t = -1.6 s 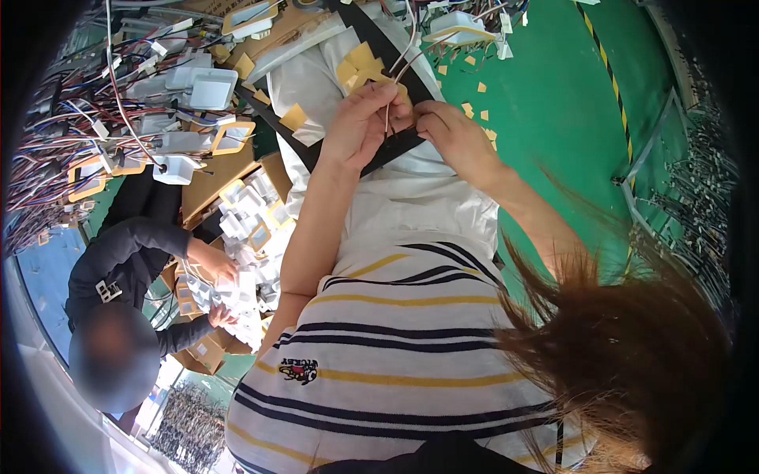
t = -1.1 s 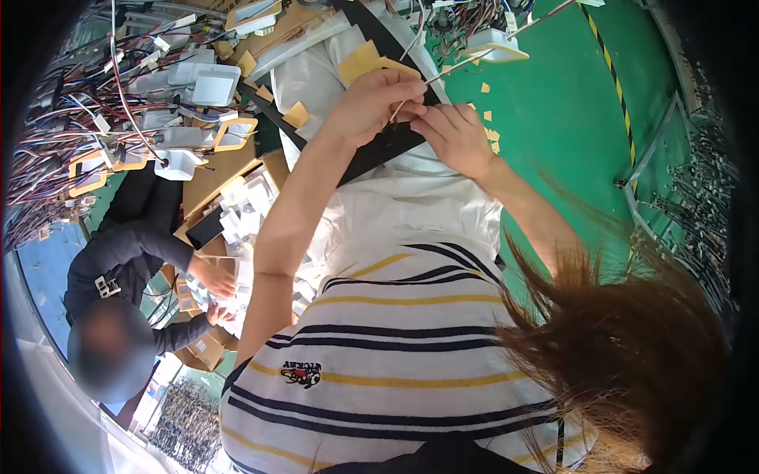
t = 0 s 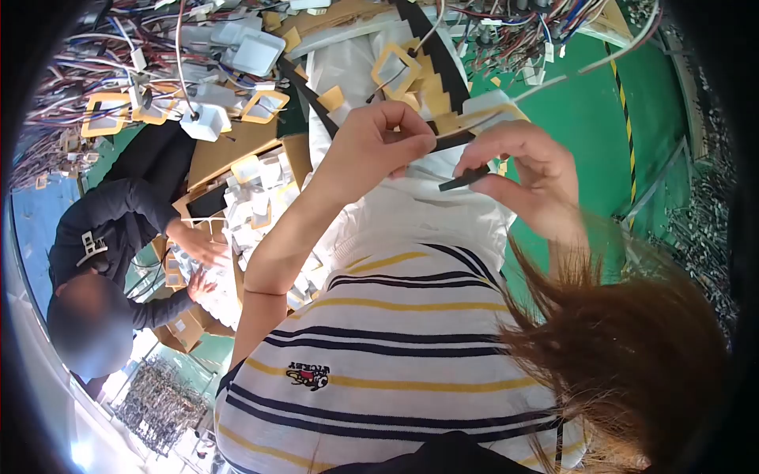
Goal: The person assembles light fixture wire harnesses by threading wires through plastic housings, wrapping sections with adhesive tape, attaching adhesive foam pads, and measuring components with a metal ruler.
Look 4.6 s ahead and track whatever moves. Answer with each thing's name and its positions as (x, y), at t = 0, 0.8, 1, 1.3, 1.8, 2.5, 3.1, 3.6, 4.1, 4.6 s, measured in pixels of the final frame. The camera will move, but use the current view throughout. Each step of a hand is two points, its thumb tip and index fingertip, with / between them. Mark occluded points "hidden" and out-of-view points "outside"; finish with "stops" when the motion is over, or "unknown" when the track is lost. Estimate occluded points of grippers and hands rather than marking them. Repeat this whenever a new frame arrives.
metal ruler: hidden hidden hidden hidden hidden hidden hidden hidden (500, 86) (483, 186)
black adhesive foam pad: (464, 179) (433, 146) (427, 139) (425, 132) (408, 129) hidden hidden (395, 115) (419, 92) (467, 89)
large white housing with yellow rim: (489, 113) hidden hidden hidden hidden (458, 127) (437, 94) (418, 68) (436, 49) (454, 67)
multicolored wire harness: (457, 130) (399, 123) (399, 116) (388, 119) (336, 171) (422, 85) outside (285, 85) (377, 39) (499, 47)
left hand: (430, 140)/(424, 142) (417, 154)/(412, 154) (416, 150)/(412, 147) (406, 149)/(402, 147) (401, 149)/(396, 116) (407, 150)/(403, 148) (424, 164)/(432, 148) (388, 109)/(397, 110) (416, 115)/(411, 91) (466, 136)/(473, 106)
right hand: (478, 176)/(471, 154) (444, 133)/(444, 95) (432, 138)/(448, 95) (422, 136)/(435, 97) (424, 143)/(422, 119) (357, 37)/(368, 33) outside outside (491, 140)/(480, 93) (493, 203)/(486, 179)

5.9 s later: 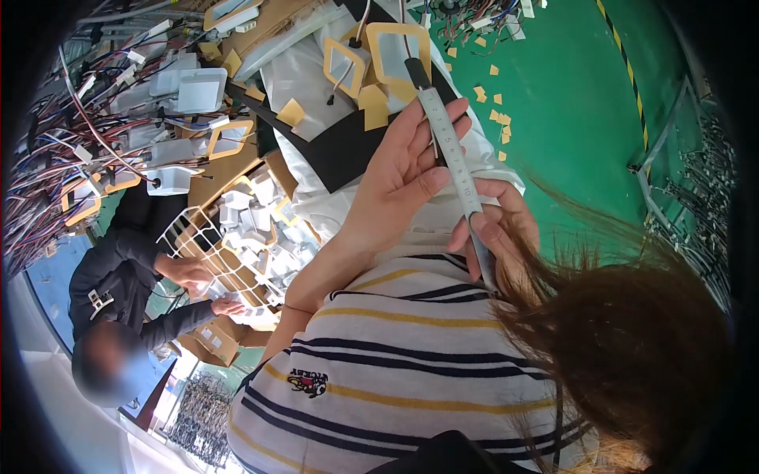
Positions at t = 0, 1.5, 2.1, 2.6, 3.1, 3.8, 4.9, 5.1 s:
metal ruler: (459, 184) (451, 181) outside outside stops
black adhesive foam pad: (417, 73) (419, 87) hidden hidden hidden (331, 235) hidden hidden
large white housing with yellow rim: (398, 53) (406, 60) (410, 99) (413, 95) (431, 97) (345, 242) (382, 283) (389, 283)
multicolored wire harness: (407, 45) (443, 71) (291, 192) (223, 113) (400, 56) (87, 239) (404, 216) (390, 203)
left hand: (454, 174)/(435, 94) (436, 176)/(421, 107) (382, 168)/(390, 145) (380, 156)/(363, 116) (448, 125)/(416, 61) (337, 223)/(395, 168) (387, 286)/(411, 247) (389, 281)/(411, 246)
right hand: (477, 208)/(466, 184) (471, 198)/(467, 173) (192, 10)/outside (325, 436)/(229, 408) (487, 285)/(543, 202) (349, 114)/(348, 134) (388, 239)/(380, 234) (373, 238)/(364, 233)

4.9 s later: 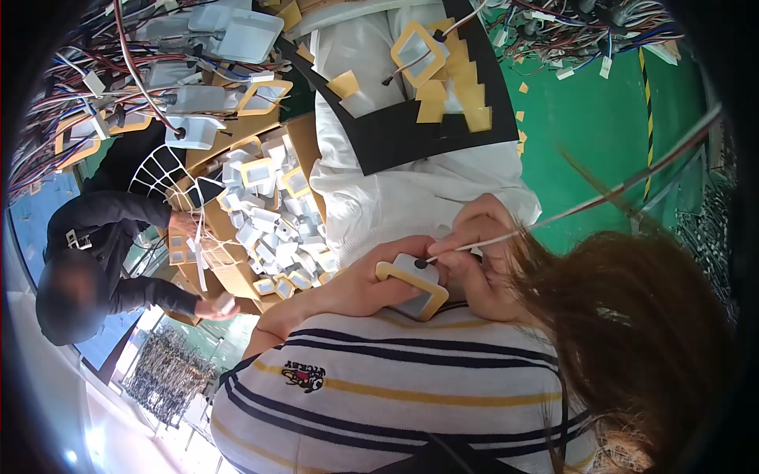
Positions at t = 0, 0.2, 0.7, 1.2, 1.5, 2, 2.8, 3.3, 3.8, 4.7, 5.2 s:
metal ruler: outside outside outside outside outside outside outside outside outside (404, 142) (408, 142)
black adhesive foam pad: hidden hidden hidden hidden hidden hidden hidden hidden (270, 89) (309, 74) (335, 65)
large white housing with yellow rim: (413, 284) (417, 284) (410, 287) (417, 234) (392, 202) (403, 232) (344, 122) (309, 131) (292, 103) (357, 83) (365, 79)
multicolored wire harness: (486, 243) (475, 227) (454, 221) (418, 179) (170, 174) (311, 218) (114, 158) (151, 103) (93, 101) hidden (106, 123)
left hand: (421, 290)/(447, 255) (421, 284)/(443, 253) (424, 292)/(444, 243) (427, 233)/(434, 184) (402, 202)/(414, 145) (408, 223)/(421, 202) (330, 104)/(336, 79) (294, 113)/(305, 85) (227, 101)/(282, 66) (368, 134)/(325, 34) (398, 167)/(309, 41)
right hand: (439, 249)/(435, 243) (426, 245)/(421, 239) (426, 279)/(405, 249) (431, 196)/(440, 193) (421, 145)/(399, 137) (403, 193)/(397, 187) (394, 171)/(391, 162) (390, 51)/(387, 48) outside (450, 210)/(445, 216) (445, 215)/(442, 215)

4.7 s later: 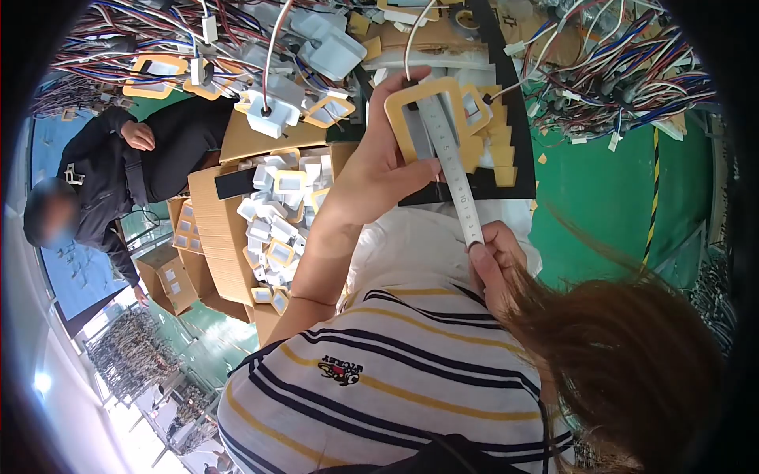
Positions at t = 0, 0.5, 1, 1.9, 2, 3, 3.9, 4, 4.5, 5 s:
metal ruler: (454, 178) (458, 178) (456, 186) (451, 201) (448, 202) (448, 211) (408, 1) outside stops
black adhesive foam pad: (398, 103) (422, 103) (419, 112) (413, 129) (410, 131) hidden hidden hidden hidden hidden
large white housing with yellow rim: (432, 122) (440, 121) (438, 132) (426, 148) (424, 150) (428, 155) (384, 143) (377, 142) (393, 147) (398, 154)
multicolored wire harness: (412, 38) (417, 50) (414, 55) (412, 76) (409, 77) (411, 83) (412, 76) (411, 79) (419, 89) (425, 99)
left hand: (435, 163)/(418, 76) (451, 194)/(404, 77) (452, 193)/(405, 79) (451, 216)/(422, 128) (449, 217)/(422, 133) (441, 226)/(423, 139) (383, 147)/(376, 113) (379, 146)/(366, 111) (394, 153)/(381, 118) (401, 160)/(387, 122)
right hand: (478, 242)/(471, 248) (473, 246)/(469, 247) (474, 256)/(471, 256) (469, 269)/(467, 268) (468, 269)/(466, 268) (463, 272)/(461, 269) (455, 71)/(464, 74) (439, 86)/(458, 88) outside/(655, 428) outside/(630, 443)

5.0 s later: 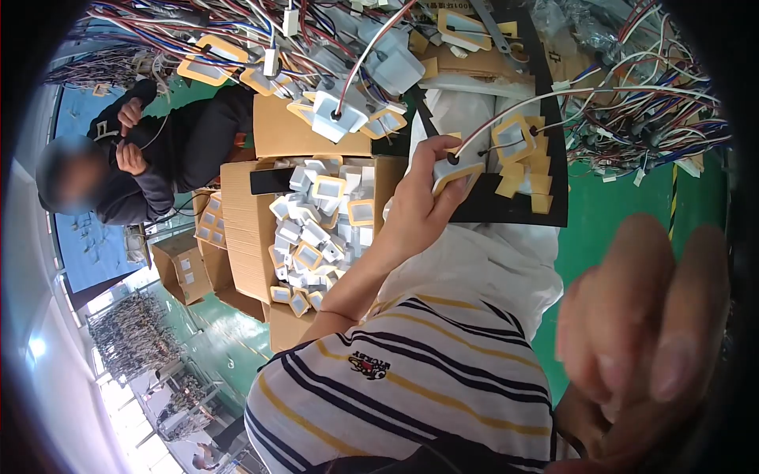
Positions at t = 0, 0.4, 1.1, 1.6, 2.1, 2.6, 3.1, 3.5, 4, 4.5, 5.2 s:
black adhesive foam pad: hidden hidden hidden hidden (492, 165) (487, 182) hidden hidden hidden hidden hidden
large white housing with yellow rim: (457, 173) (457, 173) (465, 186) (484, 205) (502, 180) (497, 200) hidden hidden hidden hidden hidden
multicolored wire harness: (486, 126) (486, 127) (472, 118) (496, 121) (502, 70) (503, 87) (528, 199) (533, 287) (538, 325) outside outside
small white housing with yellow rim: (512, 139) (512, 139) (512, 139) (512, 139) (512, 139) (512, 139) (512, 139) (512, 139) (512, 139) (512, 139) (471, 181)
left hand: (459, 179)/(450, 143) (461, 184)/(451, 146) (477, 216)/(450, 145) (487, 245)/(481, 165) (504, 223)/(507, 142) (495, 243)/(505, 153) unknown
right hand: outside/(672, 368) (549, 450)/(653, 378) (474, 213)/(476, 193) (493, 221)/(492, 209) unknown

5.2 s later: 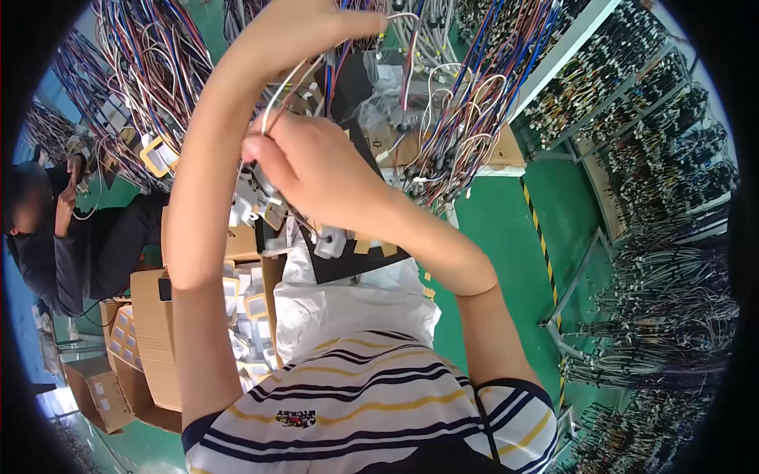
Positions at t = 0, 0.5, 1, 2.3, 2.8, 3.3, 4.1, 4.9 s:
multicolored wire harness: (291, 83) (301, 86) (333, 102) (313, 191) stops
multicolored wire harness: hidden hidden (458, 96) (339, 279) (275, 201) (291, 174) (350, 185) (304, 250)
white housing with yellow rim: hidden hidden hidden hidden (216, 318) (248, 273) (272, 271) (296, 259)
left hand: (383, 18)/outside outside (440, 110)/(445, 97) (240, 304)/(222, 299) (230, 316)/(204, 316) (259, 277)/(240, 269) (283, 281)/(265, 273) (291, 272)/(283, 260)
right hand: (252, 154)/(255, 145) (455, 52)/(451, 42) (470, 97)/(476, 101) (343, 277)/(336, 278) (219, 248)/(307, 159) (266, 243)/(320, 122) (339, 173)/(329, 159) (314, 252)/(304, 245)

